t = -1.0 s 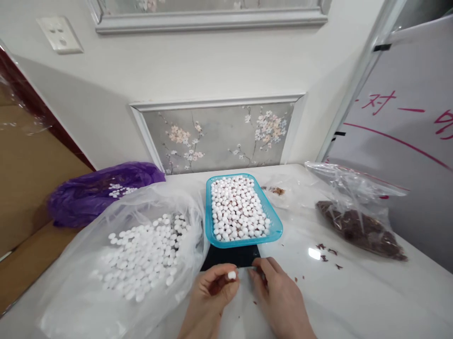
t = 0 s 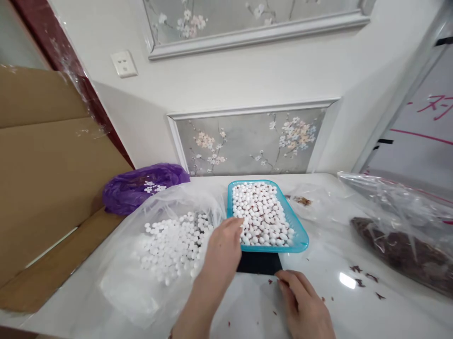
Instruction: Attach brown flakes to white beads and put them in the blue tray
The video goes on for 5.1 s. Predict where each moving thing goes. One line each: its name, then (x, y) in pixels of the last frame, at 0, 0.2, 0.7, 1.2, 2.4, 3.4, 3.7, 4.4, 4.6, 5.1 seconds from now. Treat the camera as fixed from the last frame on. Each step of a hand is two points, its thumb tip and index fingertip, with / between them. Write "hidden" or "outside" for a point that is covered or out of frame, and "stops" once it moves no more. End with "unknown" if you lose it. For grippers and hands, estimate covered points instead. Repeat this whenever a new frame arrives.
white bead: hidden hidden hidden (253, 277) (253, 280) (257, 284) (259, 286) (256, 278) (255, 280) (251, 277)
small brown flake: hidden hidden hidden (272, 276) (261, 282) (261, 285) hidden hidden hidden hidden
left hand: (239, 228)/(250, 220) (199, 241)/(208, 235) (204, 242)/(210, 239) (255, 277)/(254, 270) (252, 276)/(252, 276) (258, 282)/(254, 285) (262, 288)/(257, 288) (263, 284)/(258, 274) (264, 285)/(257, 277) (257, 281)/(252, 276)
right hand: (284, 281)/(275, 277) (283, 280)/(274, 273) (282, 279)/(277, 280) (279, 279)/(273, 275) (265, 283)/(264, 292) (263, 286)/(265, 301) (264, 286)/(265, 300) (294, 279)/(293, 279) (289, 281)/(289, 281) (273, 278)/(269, 278)

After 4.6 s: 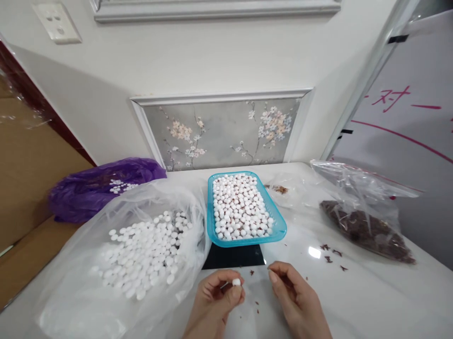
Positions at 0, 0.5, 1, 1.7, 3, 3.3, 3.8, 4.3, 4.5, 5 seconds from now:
white bead: hidden hidden hidden hidden (186, 262) (188, 266) (193, 275) (240, 280) (241, 280) (243, 283)
small brown flake: (252, 272) hidden hidden hidden hidden hidden hidden (249, 285) (246, 284) hidden
left hand: (245, 286)/(238, 277) (239, 282)/(233, 277) (240, 282)/(237, 279) (193, 236)/(204, 227) (182, 265)/(185, 254) (187, 265)/(190, 256) (193, 268)/(196, 269) (240, 275)/(242, 285) (239, 274)/(240, 284) (241, 277)/(243, 287)
right hand: (270, 274)/(269, 273) (255, 272)/(251, 272) (258, 274)/(253, 282) (261, 274)/(257, 276) (264, 275)/(258, 276) (263, 275)/(259, 280) (264, 276)/(260, 278) (254, 283)/(253, 297) (252, 286)/(249, 299) (251, 286)/(250, 300)

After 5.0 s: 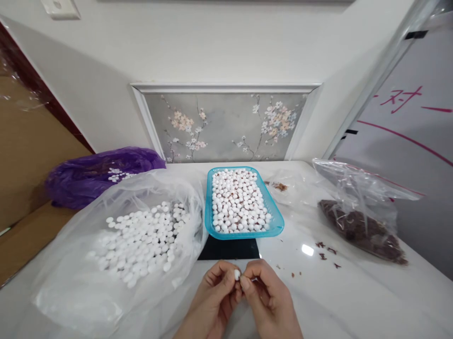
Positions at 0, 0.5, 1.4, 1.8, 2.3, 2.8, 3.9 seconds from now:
left hand: (235, 269)/(236, 278) (240, 274)/(238, 277) (238, 272)/(236, 275) (239, 271)/(236, 275) (235, 267)/(233, 262) (245, 282)/(239, 274) (244, 279)/(237, 266)
right hand: (244, 277)/(243, 291) (245, 275)/(247, 288) (242, 273)/(244, 286) (241, 272)/(245, 280) (252, 267)/(250, 276) (255, 274)/(252, 284) (251, 275)/(250, 286)

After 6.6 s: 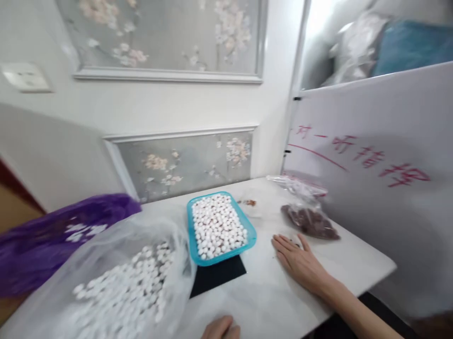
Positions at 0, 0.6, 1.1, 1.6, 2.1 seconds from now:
clear zip bag of brown flakes: (308, 212) (308, 212) (310, 208) (304, 209) (323, 218)
right hand: (281, 256)/(269, 245) (299, 178)/(297, 173) (315, 186)/(303, 184) (302, 173)/(299, 171) (322, 201)/(338, 201)

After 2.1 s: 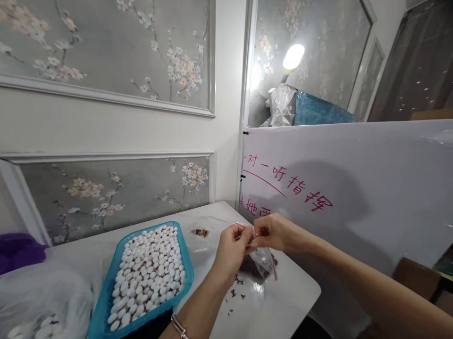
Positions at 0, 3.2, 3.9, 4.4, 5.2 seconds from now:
clear zip bag of brown flakes: (258, 256) (251, 244) (250, 245) (255, 248) (259, 247)
handful of brown flakes: hidden (265, 239) (269, 259) (244, 300) (204, 329)
left hand: (253, 224)/(255, 234) (265, 269)/(271, 286) (253, 277)/(264, 288) (258, 321)/(254, 309) (151, 297)/(164, 297)
right hand: (254, 238)/(266, 239) (252, 229)/(250, 228) (257, 244)/(256, 246) (224, 284)/(229, 282) (187, 315)/(188, 318)

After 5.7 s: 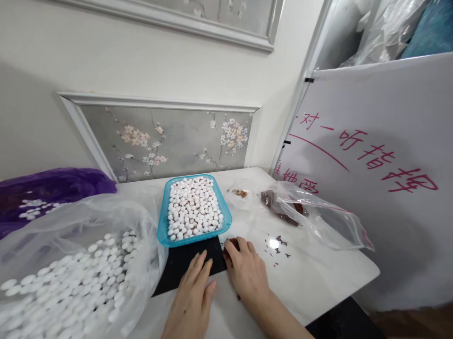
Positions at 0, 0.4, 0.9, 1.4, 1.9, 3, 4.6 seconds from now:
handful of brown flakes: (233, 249) (229, 251) (227, 259) (237, 266) stops
left hand: (211, 277)/(214, 260) (228, 315)/(219, 270) (226, 313)/(219, 269) (211, 321)/(201, 280) (237, 304)/(221, 261) (220, 292)/(218, 258) (218, 306)/(223, 274)
right hand: (230, 253)/(223, 248) (222, 260)/(220, 249) (223, 259)/(218, 246) (247, 254)/(235, 253) (274, 247)/(266, 244) (286, 242)/(277, 241) (287, 247)/(280, 251)

